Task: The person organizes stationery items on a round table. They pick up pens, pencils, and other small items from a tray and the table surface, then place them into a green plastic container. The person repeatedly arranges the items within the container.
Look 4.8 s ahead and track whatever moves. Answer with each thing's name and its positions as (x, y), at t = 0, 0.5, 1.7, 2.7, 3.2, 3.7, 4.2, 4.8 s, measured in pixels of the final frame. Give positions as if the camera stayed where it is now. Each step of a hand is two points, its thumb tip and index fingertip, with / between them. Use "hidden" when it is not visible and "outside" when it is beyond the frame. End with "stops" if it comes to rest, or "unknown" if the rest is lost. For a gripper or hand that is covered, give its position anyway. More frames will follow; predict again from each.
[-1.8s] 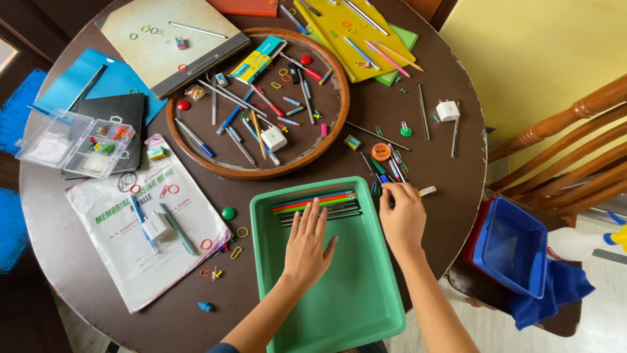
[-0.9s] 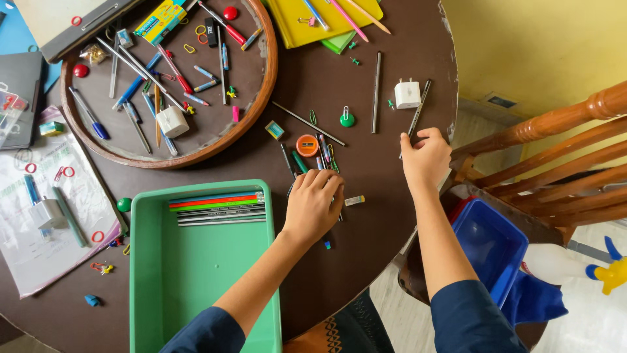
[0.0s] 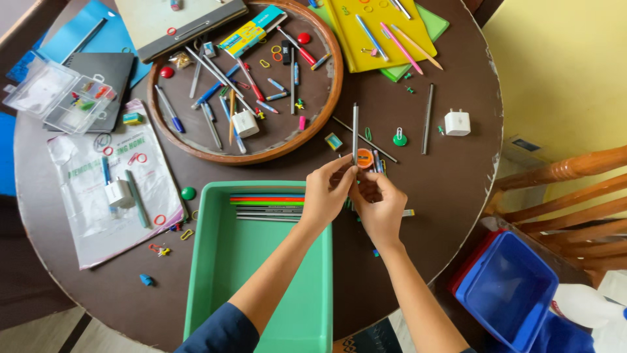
grey striped pencil: (355, 145) (256, 222) (273, 219) hidden hidden hidden hidden hidden
grey striped pencil: (428, 119) (428, 119) (428, 119) (426, 113) (366, 128) (270, 213) (257, 236) (267, 228)
left hand: (354, 169)/(354, 154) (245, 226)/(257, 218) (290, 230)/(279, 198) (292, 230)/(283, 195) (289, 231)/(275, 197) (231, 223)/(226, 205) (216, 221)/(226, 210) (219, 222)/(224, 209)
right hand: (351, 183)/(356, 177) (278, 221)/(274, 213) (341, 176)/(341, 171) (423, 137)/(427, 144) (377, 154)/(383, 154) (274, 214)/(276, 205) (247, 244)/(237, 234) (270, 238)/(260, 229)

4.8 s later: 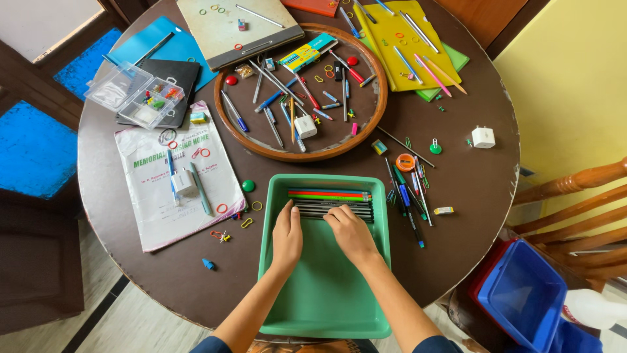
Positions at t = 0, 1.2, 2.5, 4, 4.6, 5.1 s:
grey striped pencil: (406, 146) (402, 143) (335, 213) (330, 223) stops
grey striped pencil: (424, 197) (424, 197) (424, 197) (424, 197) (429, 182) (386, 192)
left hand: (293, 208)/(290, 199) (354, 216)/(342, 185) (300, 209)/(308, 198) (348, 232)/(335, 203) (350, 235)/(339, 203) (364, 215)/(362, 202)
right hand: (335, 227)/(327, 218) (416, 150)/(419, 149) (337, 212)/(332, 201) (424, 193)/(426, 195) (426, 186)/(431, 190) (389, 201)/(385, 202)

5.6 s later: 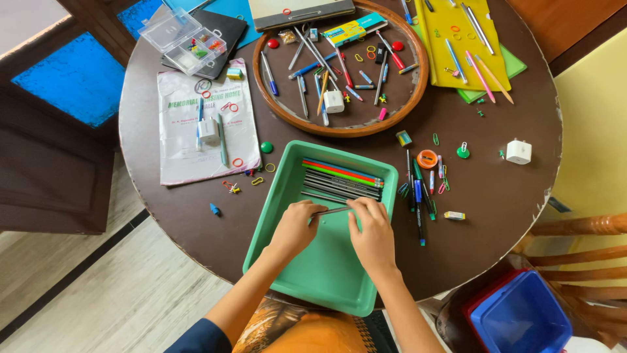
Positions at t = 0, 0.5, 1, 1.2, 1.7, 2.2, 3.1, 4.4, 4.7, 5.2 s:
grey striped pencil: (323, 65) (323, 65) (323, 65) (323, 65) (323, 65) (328, 64) (333, 64) (338, 213) (339, 208) hidden
left hand: (317, 215)/(326, 209) (321, 234)/(325, 203) (329, 228)/(325, 193) (332, 223)/(326, 191) (327, 164)/(326, 148) (287, 89)/(284, 85) (314, 63)/(320, 61) (320, 227)/(330, 201) (328, 235)/(330, 201) (328, 204)/(332, 176)
right hand: (351, 215)/(352, 204) (341, 214)/(340, 209) (342, 212)/(349, 190) (337, 214)/(353, 187) (346, 155)/(347, 149) (329, 76)/(333, 72) (329, 71)/(332, 68) (343, 221)/(341, 216) (347, 216)/(346, 213) (343, 183)/(343, 179)

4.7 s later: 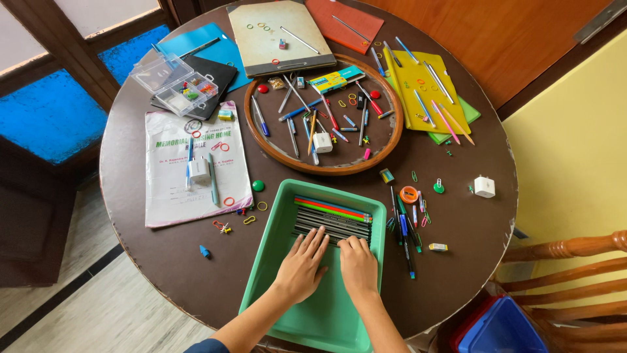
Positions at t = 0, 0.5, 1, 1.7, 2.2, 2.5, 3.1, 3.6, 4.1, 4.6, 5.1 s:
grey striped pencil: (297, 94) (297, 94) (297, 94) (299, 88) (313, 109) (312, 150) (326, 239) (333, 242) hidden hidden hidden
left hand: (325, 268)/(326, 235) (327, 237)/(330, 211) (281, 155)/(283, 137) (277, 152)/(285, 134) (284, 140)/(286, 128) (309, 153)/(314, 150) (316, 238)/(325, 235) (320, 252)/(323, 246) (237, 184)/(223, 145) (127, 124)/(99, 78) (125, 80)/(99, 35)
right hand: (342, 249)/(342, 245) (340, 217)/(339, 214) (313, 113)/(315, 113) (300, 96)/(302, 91) (319, 113)/(321, 113) (324, 169)/(325, 166) (348, 244)/(347, 234) (352, 247)/(350, 247) (264, 177)/(277, 151) (160, 122)/(173, 93) (146, 76)/(158, 47)

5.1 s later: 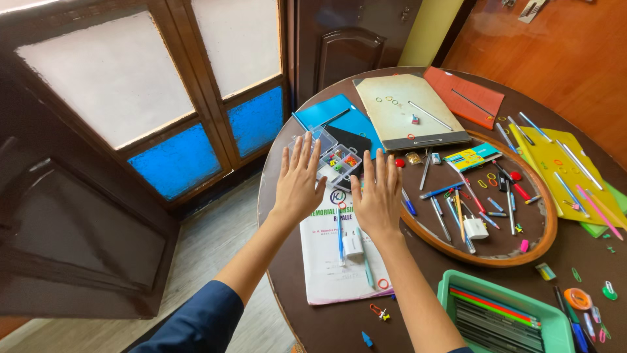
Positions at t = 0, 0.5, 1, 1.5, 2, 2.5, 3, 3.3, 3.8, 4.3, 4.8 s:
grey striped pencil: (335, 118) (335, 118) (335, 118) (335, 116) (331, 106) (391, 151) (440, 244) (480, 338) outside outside (500, 352)
left hand: (325, 178)/(316, 139) (318, 135)/(312, 101) (314, 108)/(314, 91) (318, 126)/(316, 120) (318, 114)/(316, 113) (353, 136)/(356, 137) (397, 219)/(402, 217) (427, 309)/(424, 305) outside (453, 349)/(455, 352) (474, 340)/(477, 341)
right hand: (352, 179)/(367, 152) (367, 150)/(380, 126) (353, 128)/(362, 113) (348, 130)/(347, 126) (369, 134)/(365, 130) (402, 137)/(399, 141) (466, 249)/(470, 248) outside outside outside outside

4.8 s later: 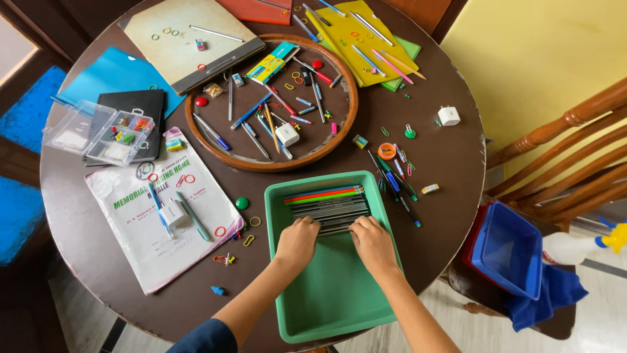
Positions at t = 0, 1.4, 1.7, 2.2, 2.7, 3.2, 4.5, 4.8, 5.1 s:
grey striped pencil: (217, 33) (217, 33) (217, 33) (217, 33) (217, 33) (217, 33) (239, 112) (271, 171) (329, 232)
left hand: (308, 236)/(312, 234) (109, 142)/(73, 98) (109, 122)/(75, 76) (142, 91)/(114, 45) (184, 87)/(178, 60) (187, 95)/(190, 73) (209, 112)/(222, 120) (240, 184)/(250, 181) (287, 249)/(297, 243)
right hand: (353, 233)/(352, 231) (166, 148)/(179, 112) (165, 134)/(175, 99) (173, 97)/(182, 65) (195, 63)/(206, 41) (218, 45)/(224, 25) (214, 117)/(215, 120) (253, 179)/(254, 181) (311, 241)/(314, 239)

